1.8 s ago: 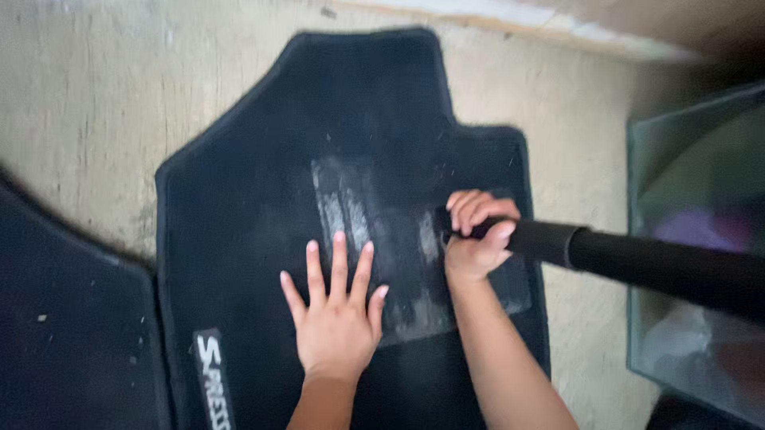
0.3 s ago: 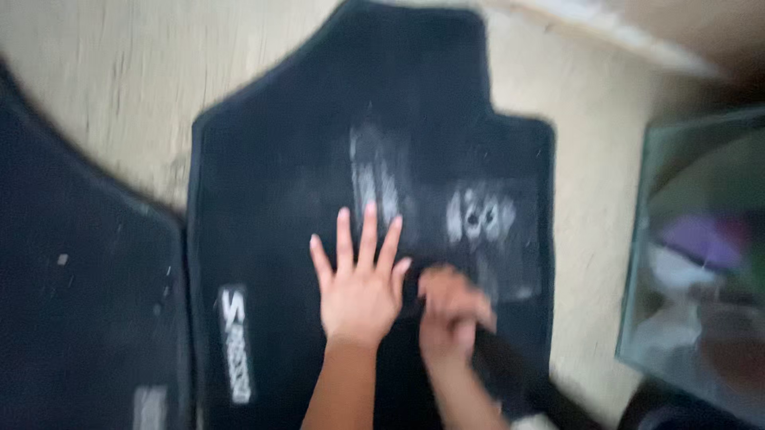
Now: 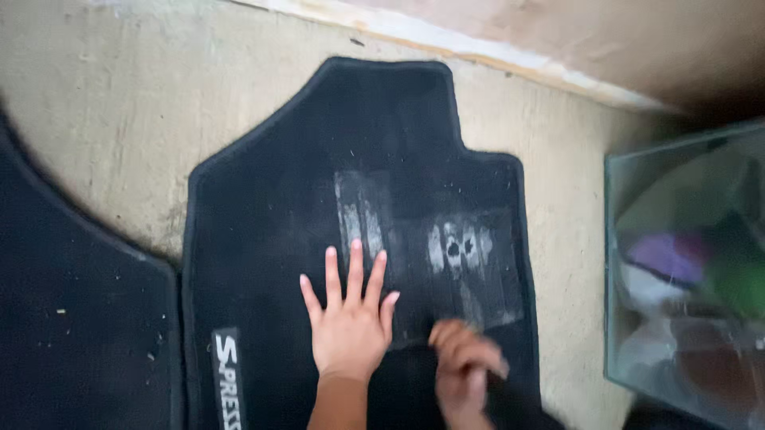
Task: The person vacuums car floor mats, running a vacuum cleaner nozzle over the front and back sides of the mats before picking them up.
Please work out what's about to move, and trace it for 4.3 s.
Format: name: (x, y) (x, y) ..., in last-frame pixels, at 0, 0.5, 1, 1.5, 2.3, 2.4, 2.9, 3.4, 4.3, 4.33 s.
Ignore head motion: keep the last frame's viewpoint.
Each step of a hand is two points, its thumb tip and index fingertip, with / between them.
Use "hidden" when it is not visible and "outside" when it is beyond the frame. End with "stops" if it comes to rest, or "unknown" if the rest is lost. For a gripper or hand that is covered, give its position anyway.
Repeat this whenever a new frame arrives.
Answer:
black vacuum wand with crevice nozzle: (520, 406) (566, 268) (517, 262) (548, 283) (508, 290) (517, 274) (540, 190) (532, 365) (560, 396) (560, 394)
left hand: (396, 289)/(384, 246) (418, 216)/(405, 176) (415, 212)/(404, 172) (418, 209)/(407, 170) (415, 209)/(405, 170) (411, 212)/(402, 172) (413, 217)/(404, 175) (414, 210)/(406, 170) (452, 286)/(446, 243) (454, 285)/(447, 242)
right hand: (484, 345)/(463, 351) (492, 205)/(473, 224) (461, 208)/(451, 221) (495, 221)/(485, 228) (462, 240)/(452, 252) (468, 210)/(457, 225) (459, 116)/(455, 131) (501, 347)/(502, 340) (510, 338)/(543, 348) (511, 342)/(545, 350)

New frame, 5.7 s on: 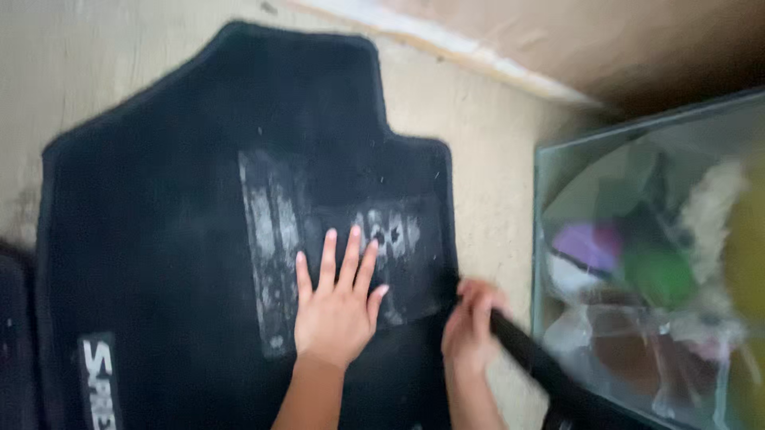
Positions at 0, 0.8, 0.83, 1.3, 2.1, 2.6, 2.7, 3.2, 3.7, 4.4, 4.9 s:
black vacuum wand with crevice nozzle: (544, 368) (537, 184) (537, 184) (541, 210) (524, 172) (517, 245) (534, 207) (491, 149) (469, 148) (448, 327) (460, 251)
left hand: (383, 284)/(372, 238) (385, 286)/(373, 238) (385, 285)/(373, 237) (289, 198)/(267, 145) (287, 200)/(270, 153) (299, 203)/(266, 148) (300, 205)/(268, 149) (275, 199)/(253, 152) (273, 201)/(254, 153) (270, 195)/(253, 148) (277, 195)/(255, 150)
right hand: (486, 291)/(475, 304) (459, 127)/(450, 139) (451, 126)/(442, 137) (428, 140)/(423, 151) (433, 126)/(421, 144) (410, 167)/(396, 188) (433, 150)/(414, 171) (403, 101)/(385, 121) (369, 111)/(348, 131) (360, 245)/(365, 260) (343, 161)/(336, 170)

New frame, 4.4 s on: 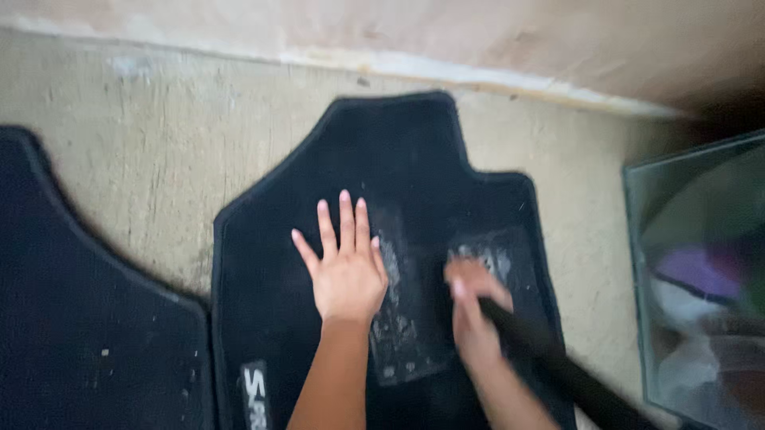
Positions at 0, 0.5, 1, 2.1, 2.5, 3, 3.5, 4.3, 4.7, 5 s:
black vacuum wand with crevice nozzle: (556, 364) (560, 287) (536, 244) (656, 414) outside (676, 362) (682, 353) (687, 409) outside (656, 334)
left hand: (373, 240)/(357, 201) (379, 240)/(359, 202) (379, 242)/(354, 204) (405, 289)/(381, 235) (499, 414)/(463, 305) outside/(467, 306) stops
right hand: (457, 282)/(462, 296) (435, 205)/(429, 214) (413, 180)/(419, 190) (544, 328)/(551, 336) (550, 335)/(555, 346) (557, 281)/(559, 292) (561, 290)/(559, 300) (544, 327)/(543, 337) (558, 351)/(545, 357) (539, 266)/(529, 274)

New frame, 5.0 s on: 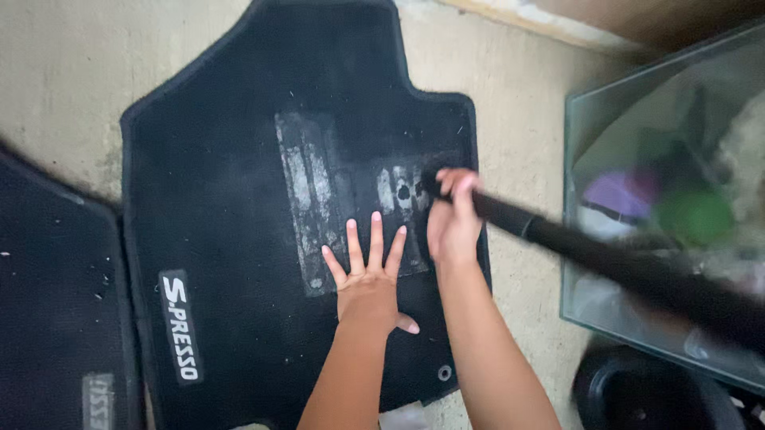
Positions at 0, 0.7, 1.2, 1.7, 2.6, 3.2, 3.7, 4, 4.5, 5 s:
black vacuum wand with crevice nozzle: (562, 242) (545, 340) (532, 331) (544, 341) outside outside (522, 310) outside (491, 229) (488, 324)
left hand: (414, 334)/(401, 227) (411, 335)/(397, 226) (411, 337)/(399, 227) (410, 338)/(396, 227) (348, 404)/(353, 284) (340, 399)/(350, 284) (333, 402)/(305, 289) (326, 405)/(307, 290) stops
right hand: (464, 184)/(456, 193) (458, 284)/(450, 294) (455, 257)/(447, 267) (438, 256)/(436, 264) (481, 391)/(501, 392) (449, 416)/(465, 388) (413, 292)/(427, 289) (408, 395)/(423, 385) (368, 251)/(377, 250) (385, 338)/(391, 334)

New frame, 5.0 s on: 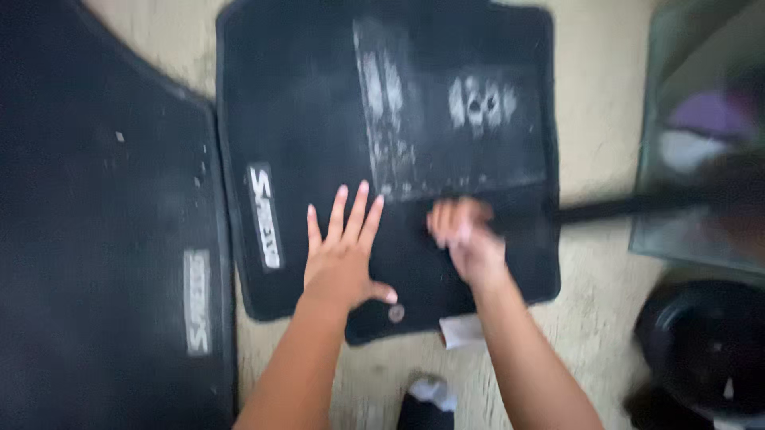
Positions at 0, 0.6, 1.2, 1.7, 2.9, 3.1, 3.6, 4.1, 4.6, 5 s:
black vacuum wand with crevice nozzle: (574, 211) (577, 211) (577, 251) (584, 194) (684, 268) (675, 158) (641, 347) (667, 350) (697, 154) (655, 313)
left hand: (391, 305)/(377, 195) (392, 301)/(379, 191) (392, 299)/(378, 188) (392, 304)/(378, 194) (414, 310)/(411, 200) (422, 301)/(426, 190) (429, 301)/(433, 190) (435, 299)/(456, 193) (455, 296)/(447, 201) (455, 298)/(450, 195)
right hand: (463, 225)/(464, 231) (496, 230)/(497, 211) (522, 248)/(483, 223) (557, 231)/(491, 197) (549, 281)/(503, 257) (550, 201)/(504, 183) (592, 354)/(528, 310) (617, 345)/(553, 299) (637, 199)/(575, 170) (620, 327)/(545, 279)

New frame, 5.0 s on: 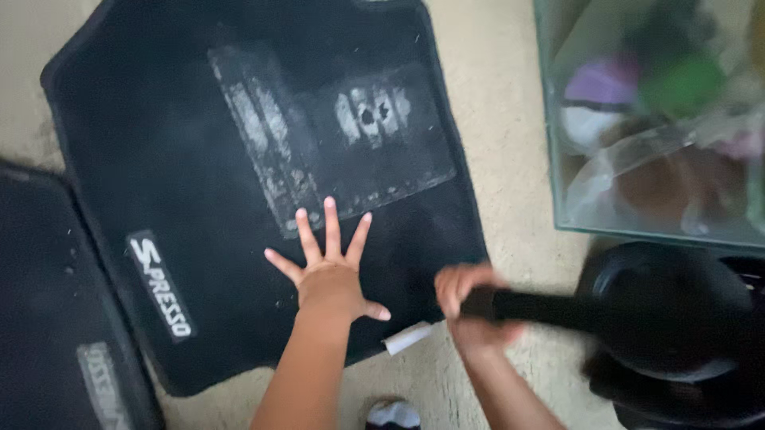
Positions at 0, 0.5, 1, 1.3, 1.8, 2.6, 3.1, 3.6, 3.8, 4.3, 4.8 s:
black vacuum wand with crevice nozzle: (562, 311) (561, 333) (546, 172) (542, 185) (461, 220) (420, 261) (566, 243) (616, 169) (626, 168) (564, 108) (550, 150)
left hand: (388, 322)/(366, 216) (382, 322)/(365, 213) (377, 332)/(355, 216) (339, 279)/(325, 216) (258, 311)/(251, 261) (235, 301)/(232, 253) (316, 327)/(298, 266) (391, 389)/(415, 332) (394, 398)/(404, 357) (363, 301)/(332, 208) (353, 321)/(327, 212)
right hand: (530, 333)/(463, 290) (517, 355)/(455, 307) (497, 226)/(432, 198) (470, 247)/(405, 222) (432, 272)/(362, 264) (376, 313)/(303, 305) (541, 291)/(470, 270) (566, 230)/(499, 216) (562, 239)/(495, 219) (504, 178)/(443, 168) (493, 211)/(425, 190)

